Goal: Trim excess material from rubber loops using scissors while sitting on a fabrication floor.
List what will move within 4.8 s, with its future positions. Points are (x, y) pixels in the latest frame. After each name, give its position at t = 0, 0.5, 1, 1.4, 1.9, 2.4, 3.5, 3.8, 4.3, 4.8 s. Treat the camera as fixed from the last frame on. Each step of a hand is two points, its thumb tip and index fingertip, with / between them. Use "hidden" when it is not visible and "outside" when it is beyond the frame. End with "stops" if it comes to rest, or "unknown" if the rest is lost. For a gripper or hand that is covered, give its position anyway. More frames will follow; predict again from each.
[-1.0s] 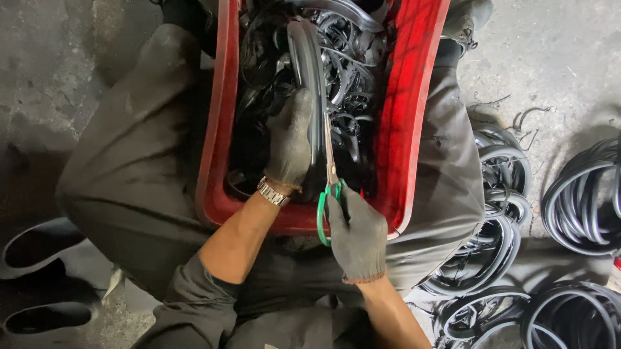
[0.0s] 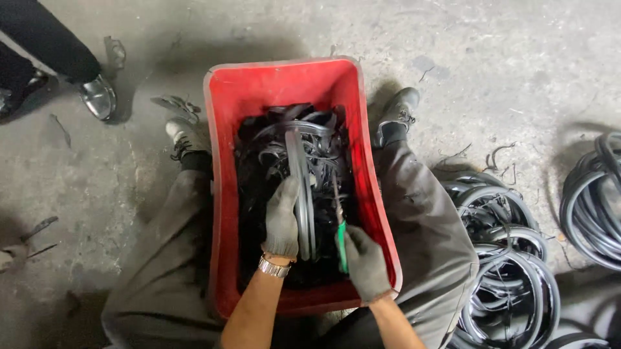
green-handled scissors: (340, 215) (332, 235) (330, 249) (331, 236) (334, 204) (343, 235) (346, 205) (338, 247) (343, 245) (330, 238)
black rubber loop: (302, 192) (290, 182) (301, 174) (300, 177) (316, 212) (314, 170) (314, 168) (311, 171) (314, 173) (304, 170)
left hand: (291, 178)/(309, 180) (276, 183)/(287, 175) (291, 183)/(296, 168) (296, 194)/(298, 175) (300, 218)/(312, 200) (302, 161)/(313, 155) (312, 187)/(314, 173) (304, 181)/(314, 174) (308, 191)/(316, 182) (297, 188)/(309, 182)
right hand: (343, 231)/(339, 228) (336, 253)/(342, 240) (333, 274)/(340, 261) (334, 260)/(340, 249) (340, 223)/(345, 219) (348, 257)/(344, 249) (347, 224)/(353, 214) (344, 271)/(350, 253) (343, 266)/(353, 248) (333, 261)/(341, 248)

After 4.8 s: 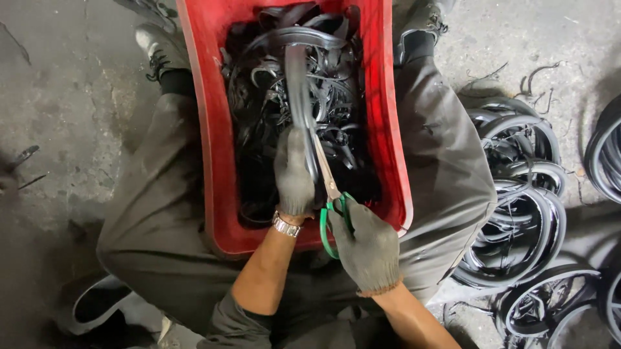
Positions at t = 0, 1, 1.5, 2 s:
green-handled scissors: (331, 188) (343, 177) (338, 195) (329, 188)
black rubber loop: (302, 114) (305, 135) (303, 110) (300, 112)
left hand: (294, 134)/(308, 128) (288, 93)/(310, 90) (295, 109)/(309, 107) (291, 114)/(308, 109)
right hand: (333, 212)/(342, 199) (348, 200)/(347, 192) (342, 218)/(348, 203) (333, 212)/(339, 201)

